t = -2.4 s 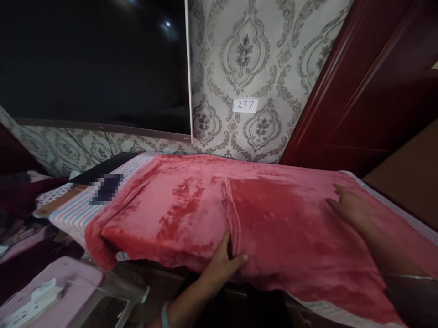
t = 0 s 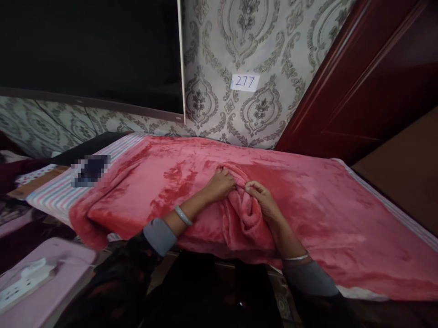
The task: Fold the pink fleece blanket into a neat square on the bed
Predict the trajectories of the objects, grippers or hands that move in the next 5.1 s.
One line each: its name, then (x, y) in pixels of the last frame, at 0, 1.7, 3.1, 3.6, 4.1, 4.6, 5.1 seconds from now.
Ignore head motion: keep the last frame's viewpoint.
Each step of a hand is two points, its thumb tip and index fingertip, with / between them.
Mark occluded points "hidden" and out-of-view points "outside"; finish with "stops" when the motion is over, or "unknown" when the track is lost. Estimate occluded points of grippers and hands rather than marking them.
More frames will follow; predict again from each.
left hand: (234, 186)/(233, 192) (225, 184)/(227, 192) (232, 181)/(228, 180) (232, 180)/(225, 179) (239, 176)/(237, 172) (232, 181)/(232, 178) (234, 181)/(234, 174)
right hand: (247, 189)/(247, 189) (236, 202)/(232, 187) (230, 182)/(230, 175) (241, 170)/(239, 173) (238, 170)/(236, 170) (235, 177)/(231, 176) (235, 179)/(231, 173)

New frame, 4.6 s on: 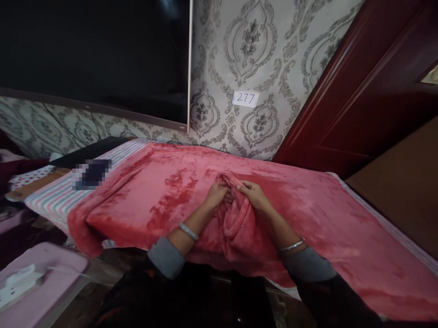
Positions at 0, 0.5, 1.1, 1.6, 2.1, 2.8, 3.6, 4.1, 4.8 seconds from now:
left hand: (232, 191)/(232, 187) (234, 190)/(235, 184) (223, 238)/(236, 224) (226, 238)/(236, 232) (225, 236)/(227, 239) (235, 234)/(236, 232) (230, 223)/(236, 221) (230, 216)/(242, 214) (241, 213)/(243, 206)
right hand: (235, 187)/(231, 185) (235, 188)/(231, 182) (238, 188)/(233, 182) (237, 193)/(227, 192) (234, 181)/(236, 183) (245, 184)/(237, 183) (257, 209)/(251, 212) (267, 203)/(259, 208) (274, 205)/(260, 201)

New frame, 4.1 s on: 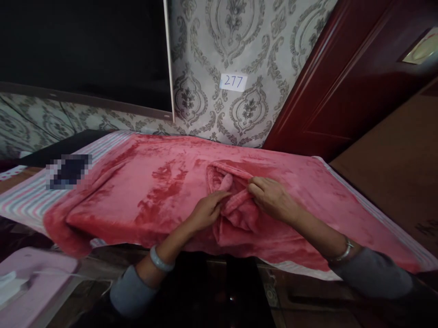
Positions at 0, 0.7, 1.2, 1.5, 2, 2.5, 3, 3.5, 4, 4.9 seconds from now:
small folded pink fleece blanket: (267, 208) (267, 207) (266, 202) (265, 201) (263, 199) (264, 200) (264, 200) (265, 202) stops
left hand: (220, 205)/(231, 202) (230, 201)/(232, 194) (235, 212)/(231, 213) (232, 223)/(227, 223) (236, 211)/(229, 215) (229, 216)/(226, 224) (233, 200)/(226, 189) (234, 199)/(227, 188) (231, 207)/(226, 193) (223, 177)/(219, 180)
right hand: (255, 189)/(248, 195) (262, 191)/(248, 188) (255, 203)/(253, 207) (238, 215)/(245, 220) (244, 211)/(242, 212) (230, 197)/(227, 190) (231, 199)/(233, 194) (244, 193)/(241, 194) (237, 220)/(237, 208) (242, 223)/(238, 208)

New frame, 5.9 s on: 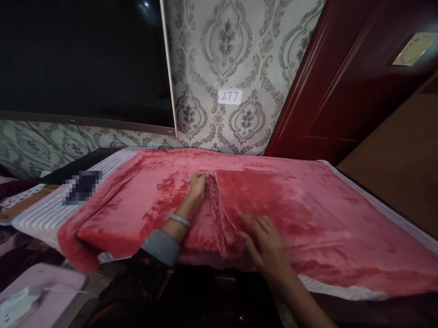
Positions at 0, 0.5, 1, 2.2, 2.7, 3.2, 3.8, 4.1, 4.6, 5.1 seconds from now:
small folded pink fleece blanket: (270, 210) (266, 209) (266, 209) (257, 192) (238, 205) (237, 203) (234, 201) stops
left hand: (211, 174)/(212, 173) (237, 193)/(233, 180) (232, 198)/(230, 187) (213, 178)/(209, 160) unknown
right hand: (241, 231)/(237, 212) (217, 235)/(213, 215) (242, 242)/(234, 224) (324, 203)/(318, 190) (288, 199)/(285, 193) (286, 195)/(287, 186) (254, 185)/(259, 178) (254, 186)/(259, 179) (255, 184)/(260, 177) (263, 218)/(262, 204)

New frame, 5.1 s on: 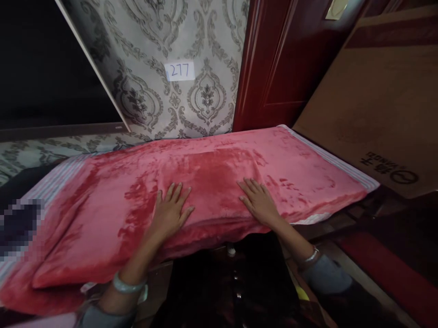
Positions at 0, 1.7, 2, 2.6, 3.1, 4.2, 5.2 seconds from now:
small folded pink fleece blanket: (211, 190) (217, 198) (217, 194) stops
left hand: (191, 204)/(189, 187) (184, 160)/(182, 154) (199, 175)/(197, 164) (205, 182)/(203, 170) (222, 225)/(224, 202) (196, 223)/(197, 203) (237, 193)/(246, 184)

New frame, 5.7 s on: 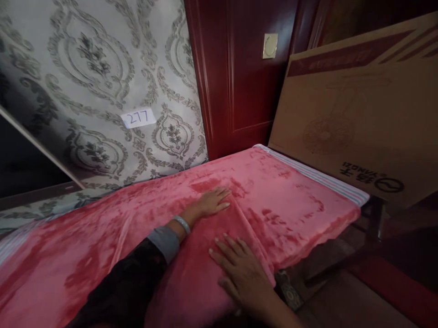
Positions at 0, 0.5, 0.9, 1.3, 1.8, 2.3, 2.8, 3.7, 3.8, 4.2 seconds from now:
small folded pink fleece blanket: (192, 248) (192, 248) (192, 248) (192, 248) (192, 248) (192, 248) (192, 248) (190, 252) (192, 253) (183, 259)
left hand: (229, 206)/(230, 193) (227, 199)/(226, 187) (205, 218)/(211, 205) (195, 224)/(200, 207) (195, 224)/(199, 208) (169, 226)/(172, 208) (161, 228)/(165, 213) unknown
right hand: (216, 283)/(206, 253) (220, 277)/(210, 251) (185, 288)/(174, 261) (177, 296)/(167, 270) (178, 314)/(165, 285) outside/(118, 307) outside (236, 203)/(239, 194) (230, 203)/(232, 197) (222, 199)/(223, 199)

